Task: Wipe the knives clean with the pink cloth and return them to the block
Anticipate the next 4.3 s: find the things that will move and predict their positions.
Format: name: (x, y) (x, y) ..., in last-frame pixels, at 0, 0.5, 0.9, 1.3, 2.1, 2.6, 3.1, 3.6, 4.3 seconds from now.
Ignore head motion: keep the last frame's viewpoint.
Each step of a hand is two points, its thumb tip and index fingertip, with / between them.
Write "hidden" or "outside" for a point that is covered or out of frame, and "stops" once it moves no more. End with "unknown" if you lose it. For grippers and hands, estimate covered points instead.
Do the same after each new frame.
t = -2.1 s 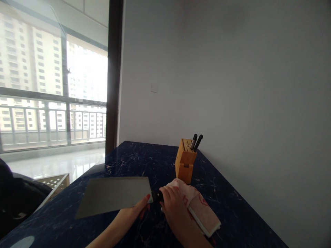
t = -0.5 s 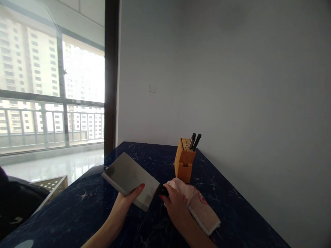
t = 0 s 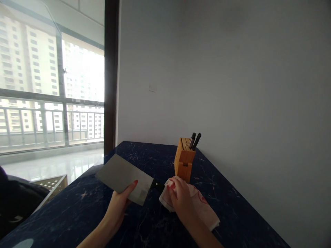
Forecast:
steel cleaver with black handle: (131, 180) (129, 180) (133, 181) (135, 183) stops
left hand: (138, 182)/(134, 175) (133, 182)/(132, 177) (141, 184)/(139, 179) (145, 188)/(144, 183) (148, 191)/(146, 187) (149, 192)/(147, 187) (145, 188)/(145, 184) (143, 186)/(142, 181) (146, 186)/(145, 184)
right hand: (171, 187)/(169, 179) (172, 198)/(169, 184) (168, 188)/(168, 187) (164, 187)/(164, 187) (167, 184)/(166, 182) (167, 185)/(168, 184) (167, 187)/(167, 183) stops

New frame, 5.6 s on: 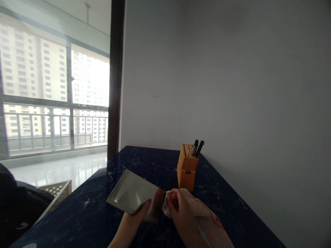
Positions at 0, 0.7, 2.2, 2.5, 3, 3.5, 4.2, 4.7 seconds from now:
pink patterned cloth: (202, 217) (198, 209) (200, 214) (201, 214) (202, 215) (201, 216) (201, 216) (200, 213)
right hand: (169, 199)/(168, 195) (170, 206)/(166, 205) (169, 200)/(167, 197) (169, 199)/(169, 197) (171, 202)/(169, 198) (171, 201)/(169, 197) (170, 202)/(168, 200) (170, 202)/(169, 197)

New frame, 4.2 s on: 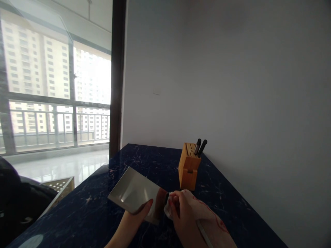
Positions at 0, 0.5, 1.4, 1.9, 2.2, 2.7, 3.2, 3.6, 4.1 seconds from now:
pink patterned cloth: (204, 217) (204, 214) (205, 214) (205, 215) (204, 215) (202, 210) (200, 208) stops

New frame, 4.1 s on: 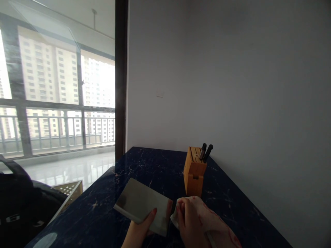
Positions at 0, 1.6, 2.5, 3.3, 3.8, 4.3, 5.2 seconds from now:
steel cleaver with black handle: (147, 207) (146, 201) (143, 196) (150, 200) (203, 148) (212, 134) (196, 140)
pink patterned cloth: (209, 221) hidden (218, 232) (207, 231) stops
left hand: (156, 207)/(152, 205) (151, 202)/(147, 193) (145, 199)/(141, 189) (144, 201)/(146, 196) (164, 226)/(166, 230) (157, 222)/(159, 226) (155, 228)/(158, 218)

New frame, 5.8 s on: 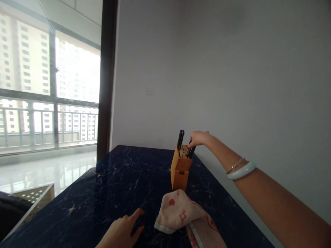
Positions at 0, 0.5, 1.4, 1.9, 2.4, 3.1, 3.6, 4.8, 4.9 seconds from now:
pink patterned cloth: (187, 215) (187, 215) (187, 215) (187, 215) (192, 213) (194, 217) stops
slim knife with black and silver handle: (189, 148) (192, 134) (144, 201) (127, 192) (149, 190) (157, 212) stops
left hand: (139, 225)/(143, 214) (136, 225)/(144, 215) (142, 206)/(156, 204) (134, 195)/(139, 203) (138, 207)/(139, 206) (147, 224)/(146, 226) (147, 225)/(147, 227) stops
right hand: (186, 147)/(191, 143) (194, 123)/(194, 123) (162, 213)/(162, 206) (156, 236)/(147, 223) (169, 218)/(166, 218) (164, 213)/(162, 215) (163, 213)/(159, 213) stops

